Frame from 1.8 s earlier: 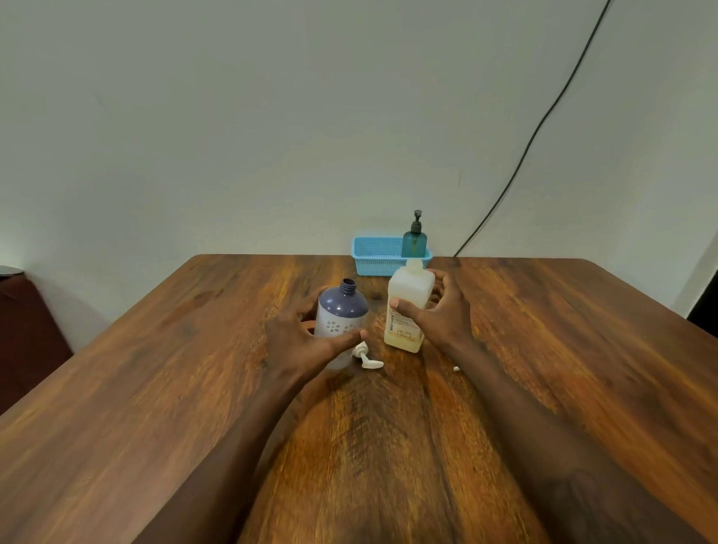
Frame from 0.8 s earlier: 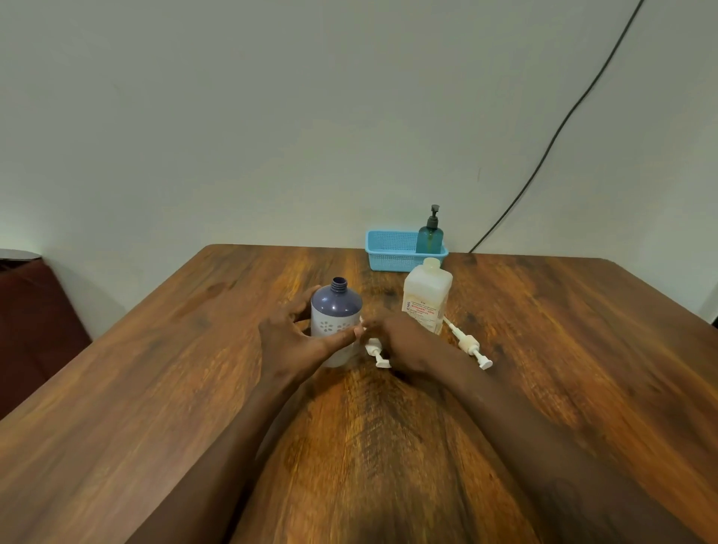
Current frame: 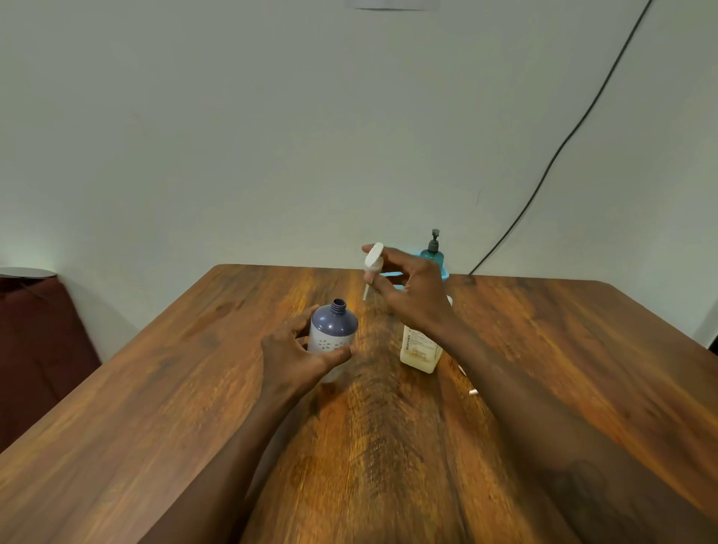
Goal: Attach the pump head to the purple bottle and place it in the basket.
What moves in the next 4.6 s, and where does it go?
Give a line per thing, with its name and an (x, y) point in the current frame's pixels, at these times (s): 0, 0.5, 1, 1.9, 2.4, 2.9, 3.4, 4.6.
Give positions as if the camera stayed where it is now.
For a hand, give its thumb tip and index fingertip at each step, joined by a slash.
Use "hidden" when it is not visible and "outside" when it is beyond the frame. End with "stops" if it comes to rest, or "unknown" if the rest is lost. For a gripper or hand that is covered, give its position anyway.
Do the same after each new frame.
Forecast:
purple bottle: (332, 335) (334, 331) (345, 318) (359, 305) (365, 302) (370, 303) (377, 303) (391, 291)
small white pump head: (374, 264) (375, 230) (358, 263) (369, 259) (374, 256) (375, 259) (383, 253) (397, 249)
left hand: (351, 346)/(326, 306) (353, 343)/(327, 303) (368, 325)/(338, 284) (387, 310)/(355, 269) (391, 307)/(359, 268) (396, 304)/(365, 271) (406, 305)/(374, 264) (419, 289)/(386, 255)
right hand: (368, 274)/(367, 248) (369, 241)/(371, 215) (359, 268)/(353, 253) (360, 270)/(380, 225) (363, 270)/(376, 236) (374, 265)/(383, 229) (374, 261)/(392, 221) (389, 216)/(395, 212)

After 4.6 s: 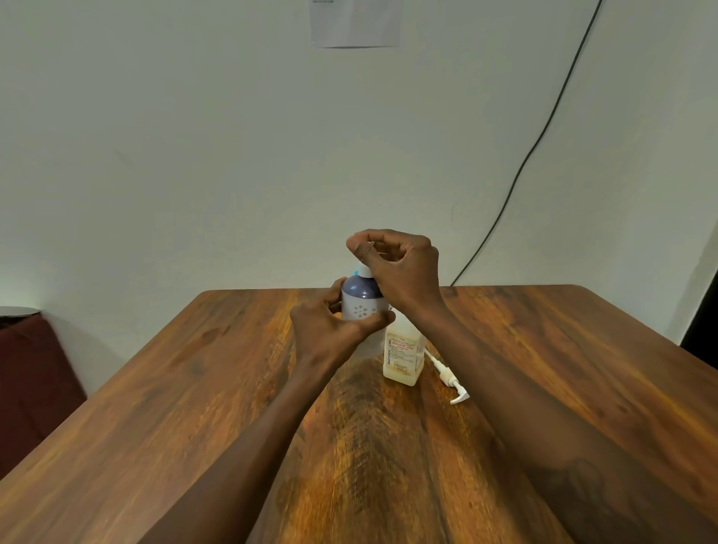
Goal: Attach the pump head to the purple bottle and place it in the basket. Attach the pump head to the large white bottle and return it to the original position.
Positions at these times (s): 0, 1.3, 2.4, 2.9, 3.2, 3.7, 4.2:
purple bottle: (363, 310) (386, 252) (385, 272) stops
large white bottle: (404, 348) (404, 348) (404, 348) (404, 348) (403, 343) (397, 345) (387, 336)
small white pump head: (365, 270) (385, 232) (384, 258) stops
long white pump head with cream collar: (448, 377) (448, 377) (448, 377) (448, 377) (448, 377) (444, 376) (422, 351)
left hand: (388, 307)/(358, 276) (401, 255)/(383, 246) (393, 284)/(369, 268) (396, 286)/(396, 287) (405, 327)/(407, 304) (406, 346)/(398, 311) (400, 337)/(379, 301)
right hand: (355, 240)/(363, 236) (385, 238)/(386, 225) (393, 262)/(395, 245) (414, 286)/(413, 274) (432, 323)/(422, 319) (452, 371)/(432, 377) (428, 355)/(410, 345)

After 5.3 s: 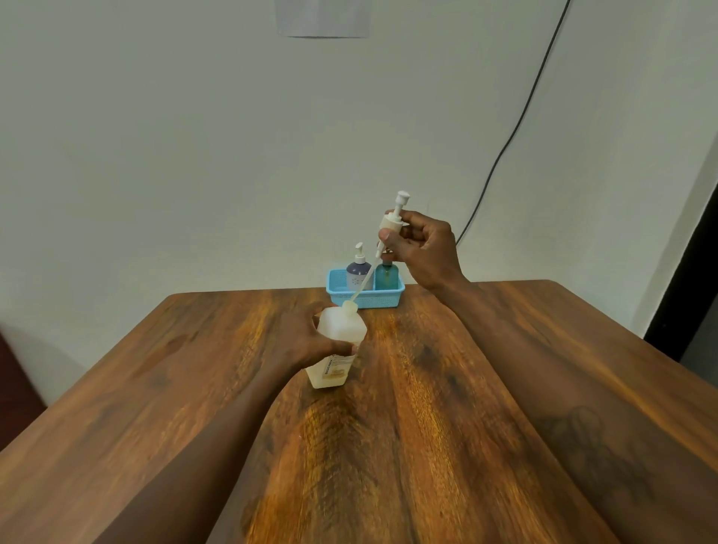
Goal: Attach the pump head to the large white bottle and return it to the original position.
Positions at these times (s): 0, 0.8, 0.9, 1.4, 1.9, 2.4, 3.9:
large white bottle: (337, 347) (361, 325) (362, 325) (366, 329) (368, 322) (370, 319) (382, 311)
long white pump head with cream collar: (390, 225) (367, 268) (368, 268) (369, 268) (375, 263) (376, 261) (386, 253)
left hand: (355, 340)/(328, 301) (380, 310)/(353, 279) (383, 309)/(354, 279) (380, 312)/(358, 285) (390, 304)/(361, 276) (391, 305)/(364, 271) (402, 297)/(376, 260)
right hand: (383, 236)/(386, 219) (369, 275)/(364, 262) (364, 276)/(369, 262) (368, 277)/(367, 262) (353, 266)/(370, 256) (358, 259)/(377, 251) (379, 259)/(377, 247)

